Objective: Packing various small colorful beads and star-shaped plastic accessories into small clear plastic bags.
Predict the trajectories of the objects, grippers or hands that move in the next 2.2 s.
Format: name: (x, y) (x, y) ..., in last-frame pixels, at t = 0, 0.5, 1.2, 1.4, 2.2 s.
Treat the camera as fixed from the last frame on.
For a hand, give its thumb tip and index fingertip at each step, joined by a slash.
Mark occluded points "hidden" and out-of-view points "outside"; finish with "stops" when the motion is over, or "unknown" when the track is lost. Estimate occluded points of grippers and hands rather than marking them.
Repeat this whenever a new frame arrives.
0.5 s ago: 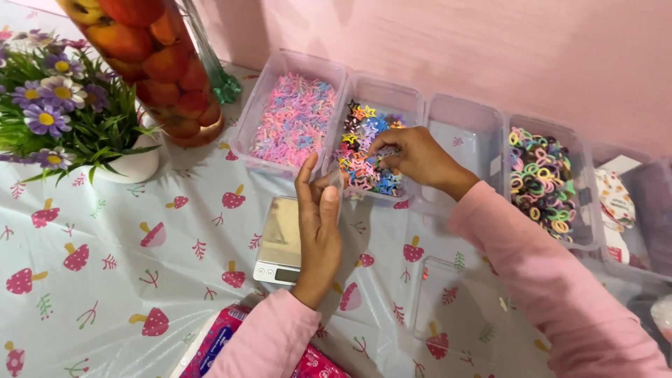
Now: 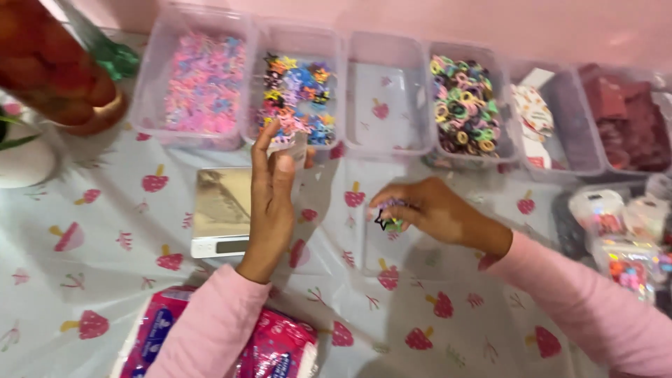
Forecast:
small clear plastic container: (289, 152) (393, 170) (366, 163) (314, 134) (275, 131)
bunch of colorful star clips: (393, 214) (406, 242) stops
black star clip: (382, 220) (435, 268) (435, 272) hidden hidden
left hand: (282, 161)/(274, 123) (395, 178)/(388, 137) (352, 153)/(358, 126) (283, 124)/(289, 95) (258, 120)/(252, 94)
right hand: (380, 212)/(366, 200) (437, 226)/(426, 215) (430, 268)/(431, 263) (442, 231)/(445, 229) (368, 152)/(357, 151)

